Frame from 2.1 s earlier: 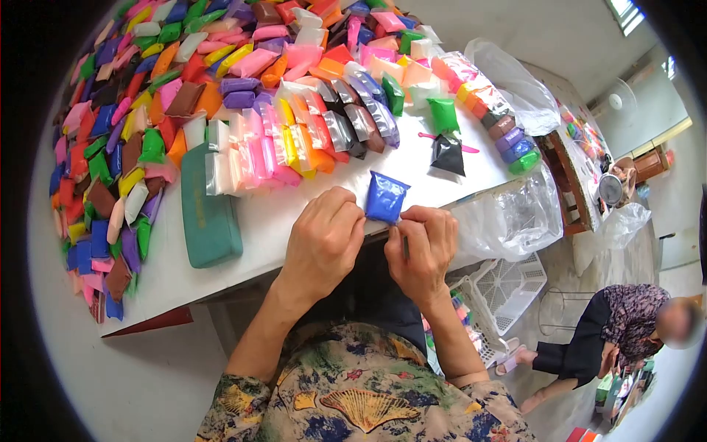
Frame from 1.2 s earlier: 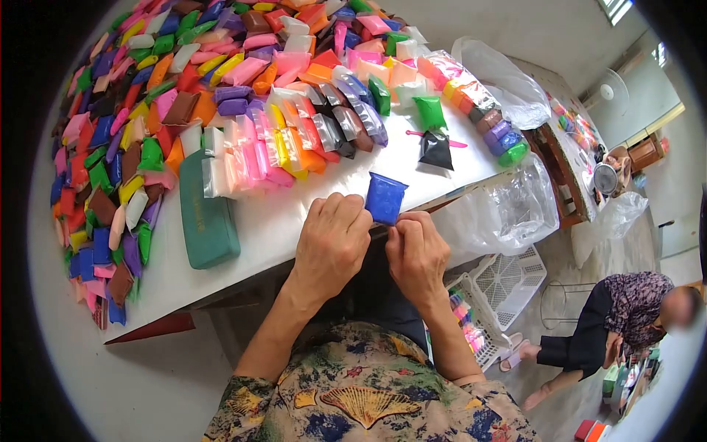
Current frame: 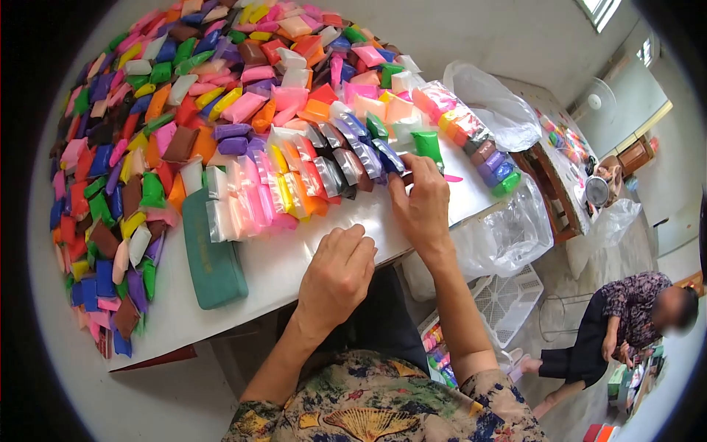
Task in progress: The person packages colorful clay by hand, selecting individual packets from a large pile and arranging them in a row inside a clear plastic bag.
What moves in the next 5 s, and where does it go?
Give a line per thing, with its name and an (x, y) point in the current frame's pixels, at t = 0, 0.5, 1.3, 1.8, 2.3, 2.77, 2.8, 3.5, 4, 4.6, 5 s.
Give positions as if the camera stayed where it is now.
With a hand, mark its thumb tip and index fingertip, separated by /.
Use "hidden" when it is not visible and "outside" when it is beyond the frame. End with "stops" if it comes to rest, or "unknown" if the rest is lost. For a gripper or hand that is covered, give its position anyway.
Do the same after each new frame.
green clay packet: (158, 123) (158, 123) (158, 123) (158, 123) (158, 123) (156, 121) (156, 121) (154, 119) (170, 118) (402, 255) (389, 243)
left hand: (370, 256)/(369, 245) (371, 255)/(368, 244) (369, 256)/(369, 245) (371, 255)/(371, 248) (374, 264)/(375, 252) (140, 137)/(143, 116) (127, 115)/(133, 98) (147, 112)/(143, 112) (147, 110)/(149, 116) (392, 218)/(387, 220) (390, 229)/(388, 230)
right hand: (397, 176)/(401, 161) (388, 176)/(394, 154) (426, 201)/(434, 186) (451, 167)/(462, 156) (381, 212)/(387, 213) (381, 214)/(387, 219) (381, 214)/(388, 219) (382, 213)/(389, 221) (381, 213)/(389, 219) (415, 228)/(410, 225) (411, 222)/(406, 223)

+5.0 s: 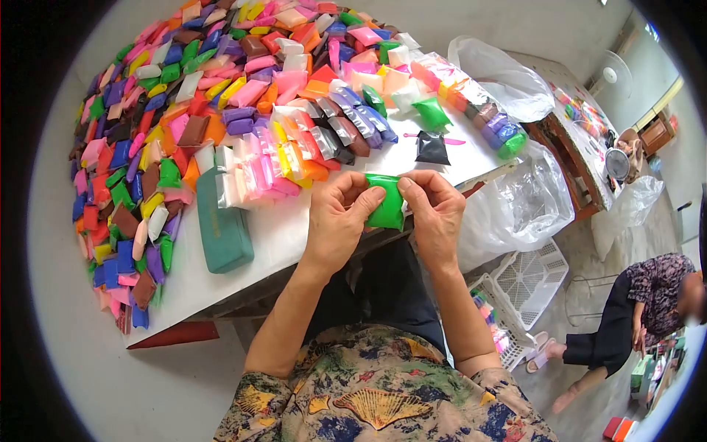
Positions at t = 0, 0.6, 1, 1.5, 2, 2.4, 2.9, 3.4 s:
green clay packet: (384, 201) (372, 192) (365, 198) (365, 197) (368, 197) (371, 195) (377, 196) (384, 197)
left hand: (381, 185)/(382, 188) (364, 210)/(358, 195) (353, 216)/(348, 195) (344, 210)/(343, 204) (344, 213)/(345, 207) (345, 219)/(347, 209) (343, 219)/(344, 211) (361, 218)/(358, 214)
right hand: (404, 179)/(400, 180) (391, 177)/(401, 171) (359, 222)/(361, 179) (359, 223)/(359, 179) (361, 232)/(358, 182) (380, 224)/(392, 213) (387, 229)/(399, 225) (385, 228)/(397, 221)

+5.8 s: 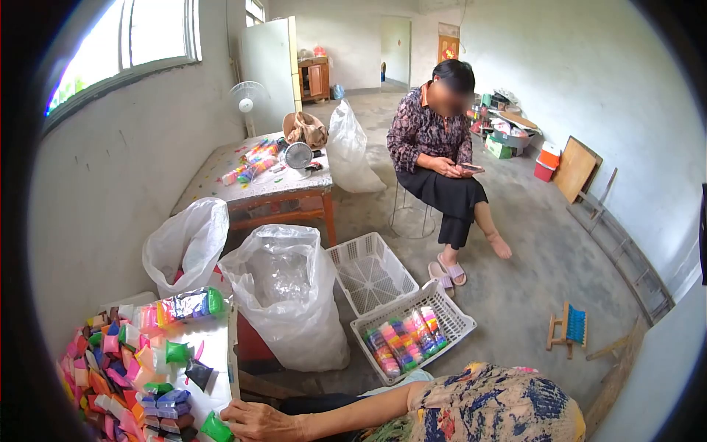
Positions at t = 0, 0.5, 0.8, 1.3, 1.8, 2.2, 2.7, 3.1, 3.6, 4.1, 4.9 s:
green clay packet: hidden hidden hidden (215, 430) (213, 429) (212, 421) (164, 375) (167, 385) stops
green clay packet: (178, 352) (178, 352) (178, 352) (178, 352) (178, 352) (178, 352) (178, 352) (178, 352) (178, 352) (178, 352) (163, 356)

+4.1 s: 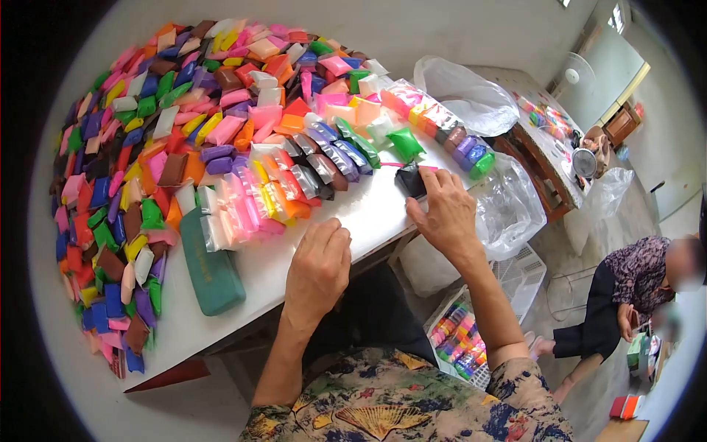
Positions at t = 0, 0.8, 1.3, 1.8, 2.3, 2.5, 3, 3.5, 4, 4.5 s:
green clay packet: (405, 144) (389, 129) (323, 89) (331, 102) stops
black clay packet: (411, 181) (419, 180) (419, 180) (419, 180) (419, 180) (419, 180) (419, 180) (419, 180) (408, 134) (393, 135)
peach clay packet: (369, 113) (369, 113) (361, 112) (354, 112) (359, 112) (340, 82) (298, 102) stops
white clay packet: (381, 131) (381, 131) (381, 131) (381, 131) (381, 131) (381, 131) (378, 127) (316, 91) stops
pink plastic clay knife: (392, 165) (392, 165) (392, 165) (392, 165) (392, 165) (392, 165) (392, 165) (392, 165) (392, 165) (418, 174)
right hand: (409, 199)/(424, 170) (391, 141)/(395, 122) (329, 82)/(336, 62) (351, 124)/(358, 97) (356, 122)/(357, 92) (340, 88)/(345, 65) (400, 149)/(373, 128) (394, 134)/(405, 111) (408, 146)/(411, 125) (427, 176)/(430, 178)

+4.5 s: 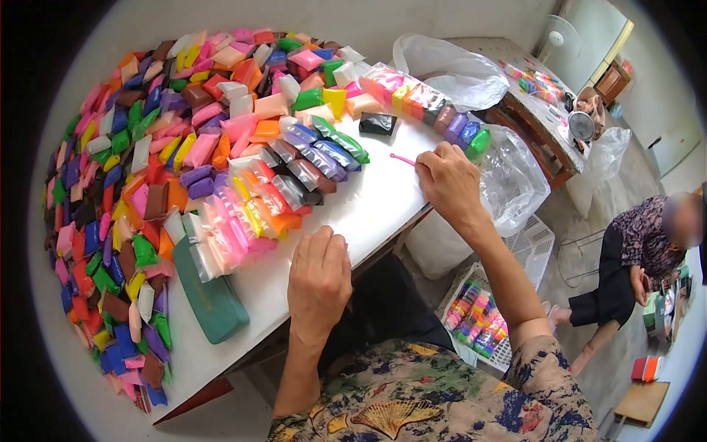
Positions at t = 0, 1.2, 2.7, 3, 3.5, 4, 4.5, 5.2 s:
small clear plastic bag: hidden hidden hidden (531, 190) (565, 264) (512, 295) (529, 280) (512, 294)
left hand: (341, 253)/(339, 240) (348, 238)/(348, 231) (343, 237)/(345, 231) (346, 237)/(346, 229) (441, 296)/(440, 262) (487, 251)/(483, 221) (484, 261)/(509, 228) (484, 273)/(510, 246)
right hand: (420, 164)/(424, 165) (499, 197)/(500, 190) (503, 183)/(508, 181) (555, 179)/(561, 174) (565, 267)/(565, 252) (503, 291)/(487, 281) (544, 302)/(570, 270) (541, 277)/(562, 257)

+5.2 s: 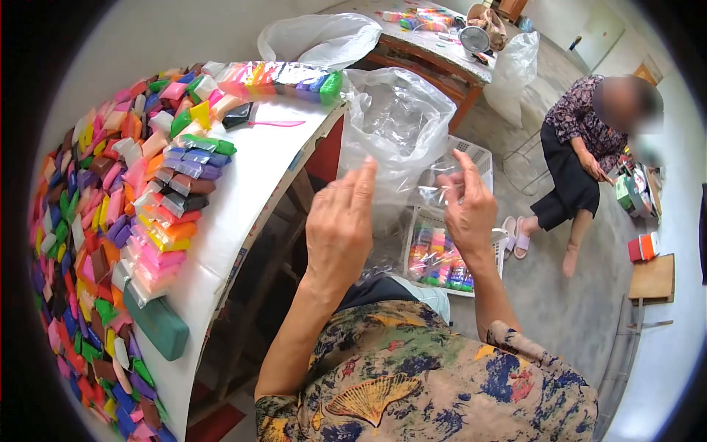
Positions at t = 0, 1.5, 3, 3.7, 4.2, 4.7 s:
small clear plastic bag: (407, 210) (237, 276) (224, 258) (220, 253) (220, 261) (210, 264)
left hand: (358, 199)/(364, 159) (179, 317)/(149, 332) (279, 215)/(243, 191) (272, 205)/(253, 186) (261, 209)/(249, 190) (259, 212)/(246, 191)
right hand: (442, 182)/(457, 152) (290, 146)/(285, 130) (264, 156)/(259, 144) (269, 153)/(263, 146) (271, 152)/(258, 143) (268, 159)/(258, 137)

